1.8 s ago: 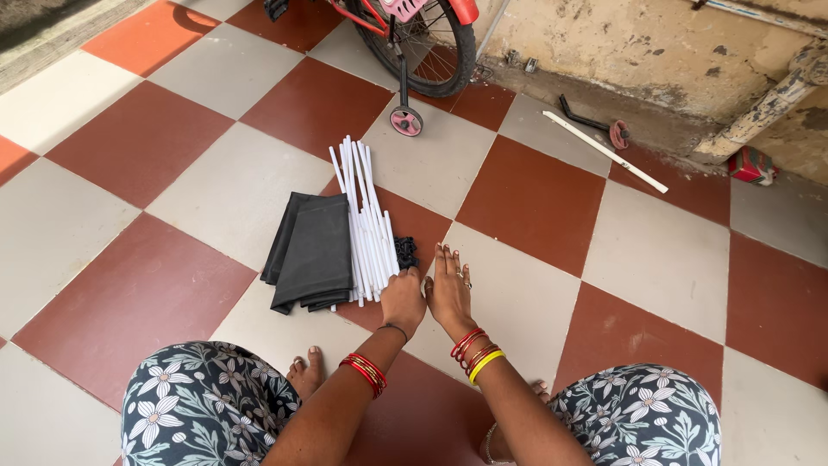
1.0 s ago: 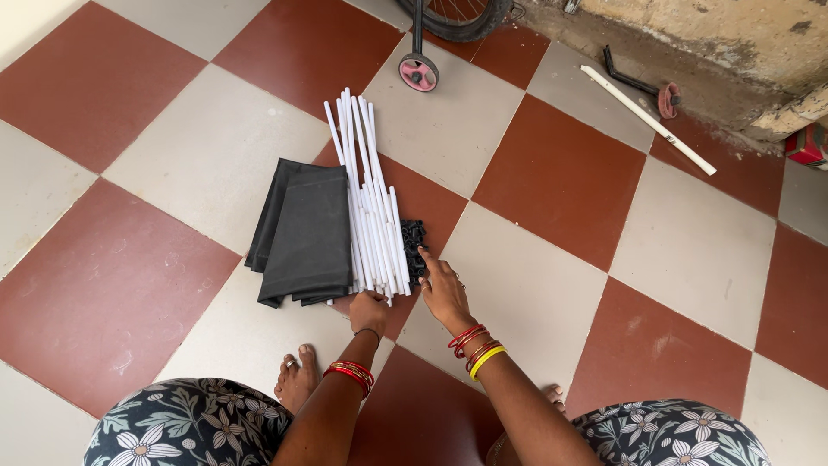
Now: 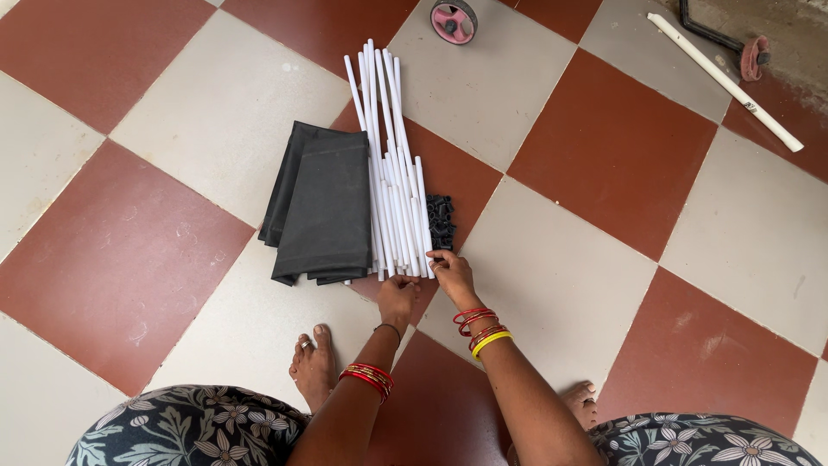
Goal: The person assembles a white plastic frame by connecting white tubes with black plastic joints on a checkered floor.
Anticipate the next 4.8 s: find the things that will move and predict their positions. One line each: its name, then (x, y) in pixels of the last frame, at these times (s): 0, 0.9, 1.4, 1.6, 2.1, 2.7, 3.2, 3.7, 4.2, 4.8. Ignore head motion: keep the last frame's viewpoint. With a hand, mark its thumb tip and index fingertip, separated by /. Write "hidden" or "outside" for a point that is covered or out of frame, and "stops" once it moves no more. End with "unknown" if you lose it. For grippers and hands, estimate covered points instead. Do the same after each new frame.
short white plastic tube: (424, 216) (424, 216) (437, 219) (443, 219) (452, 240) (417, 272) (418, 280) (425, 281) (435, 283) (468, 290)
black plastic joint: hidden hidden hidden hidden hidden hidden (446, 286) (459, 294) (467, 299) (494, 262)
left hand: (410, 285)/(417, 282) (413, 280)/(420, 279) (429, 274)/(432, 272) (442, 279)/(434, 277) (432, 244)/(425, 228) (426, 259)/(425, 255) (430, 273)/(425, 269) (434, 276)/(432, 270) (447, 280)/(443, 276) (484, 284)/(479, 278)
right hand: (432, 263)/(430, 255) (430, 254)/(432, 244) (437, 260)/(451, 253) (445, 274)/(446, 265) (448, 307)/(441, 298) (449, 313)/(447, 303) (439, 301)/(441, 275) (456, 303)/(456, 292) (465, 307)/(462, 296) (494, 268)/(504, 262)

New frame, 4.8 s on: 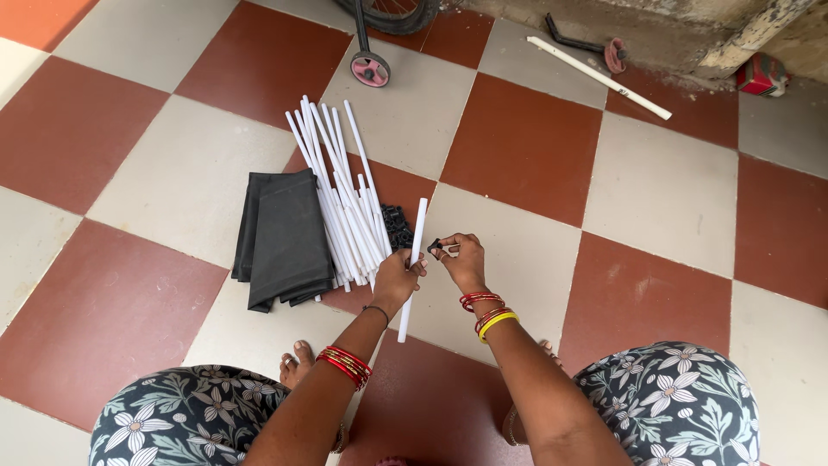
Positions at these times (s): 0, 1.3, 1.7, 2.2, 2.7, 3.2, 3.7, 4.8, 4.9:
short white plastic tube: (413, 269) (438, 259) (444, 260) (443, 262) (445, 262) (448, 256) (451, 239) (436, 233) (436, 231)
black plastic joint: (435, 247) (505, 205) (496, 193) (494, 191) (492, 192) (480, 171) (466, 149) (408, 167) (409, 165)
left hand: (424, 261)/(422, 259) (451, 244)/(458, 252) (459, 249)/(464, 254) (459, 246)/(463, 253) (459, 246)/(463, 251) (456, 238)/(466, 241) (453, 220)/(462, 217) (405, 148)/(413, 162) (401, 146)/(410, 161)
right hand: (436, 252)/(443, 246) (510, 190)/(505, 197) (501, 180)/(497, 183) (501, 179)/(493, 176) (496, 183)/(493, 180) (485, 216)/(485, 222) (445, 274)/(455, 262) (456, 281)/(461, 267) (460, 275)/(464, 263)

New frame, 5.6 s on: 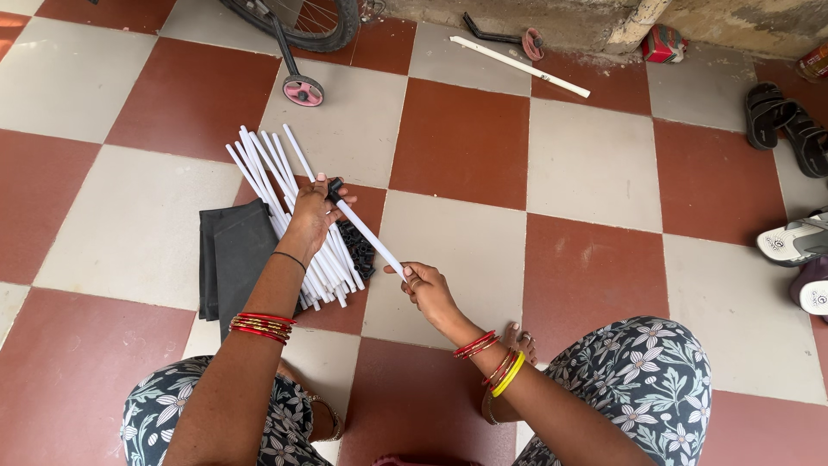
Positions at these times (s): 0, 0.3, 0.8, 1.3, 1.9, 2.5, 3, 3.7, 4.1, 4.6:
black plastic joint: (334, 190) (331, 190) (326, 194) (329, 190) (323, 192) (321, 193) (320, 194) (319, 188) (323, 182) (302, 176)
left hand: (322, 174)/(336, 185) (319, 175)/(329, 185) (315, 176)/(330, 190) (316, 174)/(333, 185) (306, 178)/(323, 184) (307, 178)/(326, 187) (301, 177)/(322, 188) (304, 176)/(325, 178) (343, 193)/(343, 210) (365, 232)/(371, 235)
right hand: (404, 268)/(385, 271) (403, 264)/(393, 268) (412, 273)/(403, 259) (409, 267)/(390, 274) (409, 272)/(400, 258) (405, 260)/(403, 262) (415, 280)/(402, 257) (406, 262)/(383, 268) (404, 259)/(381, 265) (383, 247)/(365, 263)

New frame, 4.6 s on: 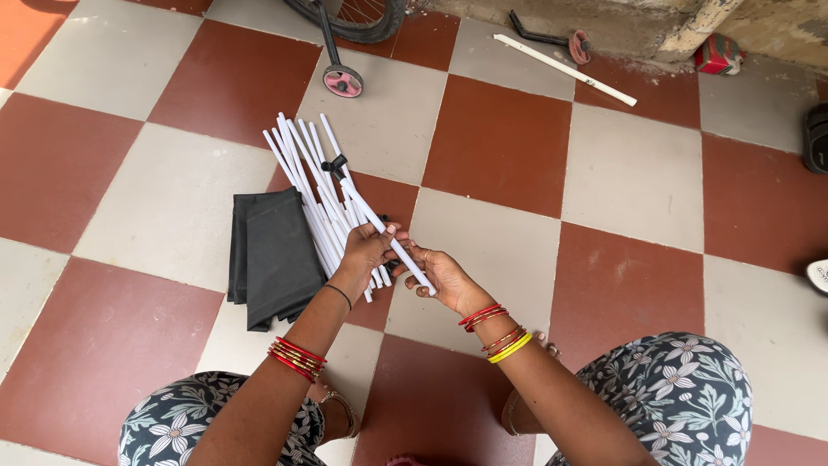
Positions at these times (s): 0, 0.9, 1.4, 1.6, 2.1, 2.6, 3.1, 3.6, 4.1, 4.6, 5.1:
short white plastic tube: (388, 237) (351, 212) (354, 215) (352, 217) (356, 218) (358, 215) (370, 214) (375, 213) stops
black plastic joint: (335, 166) (288, 152) (293, 156) (291, 158) (296, 159) (294, 154) (300, 152) (306, 161) (310, 166) (305, 171) (305, 175)
black plastic joint: hidden hidden hidden (408, 276) (409, 291) (419, 288) (439, 261) (460, 245) (467, 252) (454, 256) (449, 256)
left hand: (393, 227)/(399, 230) (358, 205)/(363, 205) (361, 208)/(366, 209) (359, 211)/(364, 211) (362, 212)/(367, 212) (365, 209)/(370, 207) (375, 204)/(379, 207) (380, 203)/(383, 207) (381, 206)/(382, 210) stops
right hand: (411, 244)/(392, 259) (403, 270)/(399, 261) (403, 287)/(411, 280) (405, 289)/(419, 271) (416, 296)/(415, 289) (421, 294)/(424, 282) (444, 266)/(442, 257) (468, 254)/(461, 245) (470, 262)/(469, 252) (456, 265)/(455, 256) (452, 265)/(449, 254)

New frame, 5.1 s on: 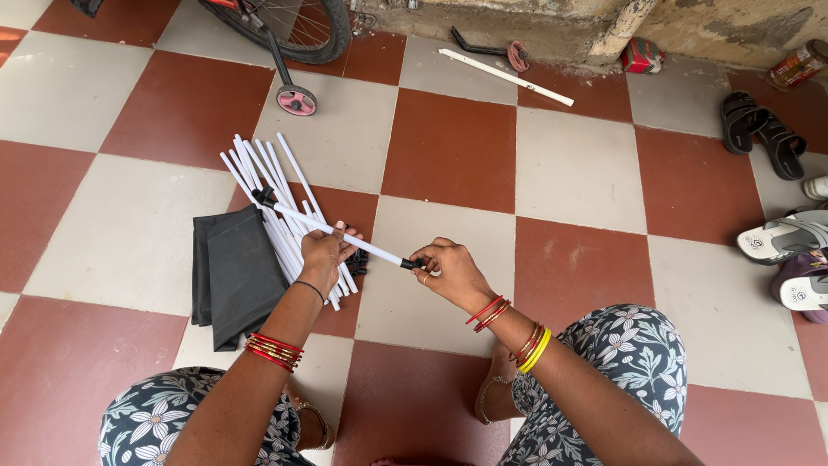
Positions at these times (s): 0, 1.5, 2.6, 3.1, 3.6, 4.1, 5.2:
short white plastic tube: (339, 234) (327, 234) (324, 241) (318, 240) (327, 239) (321, 238) (332, 232)
black plastic joint: (413, 264) (396, 271) (390, 274) (388, 269) (394, 275) (389, 271) (394, 277)
left hand: (342, 223)/(343, 230) (315, 222)/(326, 228) (312, 234)/(328, 236) (308, 233)/(323, 237) (314, 230)/(330, 236) (307, 228)/(325, 233) (321, 220)/(335, 230)
right hand: (416, 273)/(413, 262) (402, 257)/(390, 264) (394, 263)/(389, 264) (390, 279)/(399, 251) (402, 257)/(388, 270) (384, 297)/(387, 255) (405, 256)/(382, 278)

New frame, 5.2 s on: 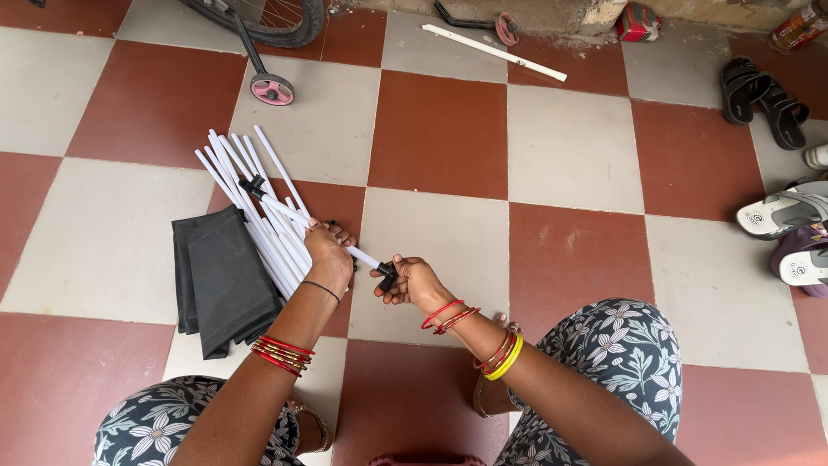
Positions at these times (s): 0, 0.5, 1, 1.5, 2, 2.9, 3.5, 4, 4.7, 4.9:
short white plastic tube: (321, 232) (307, 237) (317, 223) (320, 218) (327, 222) (327, 246) (388, 218) (408, 246) (394, 253) (397, 255)
black plastic joint: (252, 185) (234, 205) (247, 171) (260, 154) (266, 158) (267, 187) (367, 160) (404, 206) (390, 208) (392, 208)
black plastic joint: (387, 274) (374, 270) (382, 266) (381, 273) (387, 278) (387, 299) (411, 274) (414, 292) (401, 301) (405, 303)
left hand: (309, 219)/(325, 228) (291, 225)/(308, 233) (305, 212)/(321, 220) (314, 205)/(327, 218) (290, 194)/(312, 199) (243, 176)/(273, 189) (379, 247)/(380, 239) (405, 303)/(408, 284) (401, 310)/(400, 297) (400, 317)/(403, 301)
right hand: (397, 252)/(375, 276) (364, 291)/(366, 244) (373, 282)/(382, 255) (371, 279)/(372, 268) (384, 277)/(376, 278) (386, 292)/(378, 298) (413, 264)/(407, 271) (412, 278)/(410, 289) (399, 293)/(399, 294) (408, 291)/(405, 297)

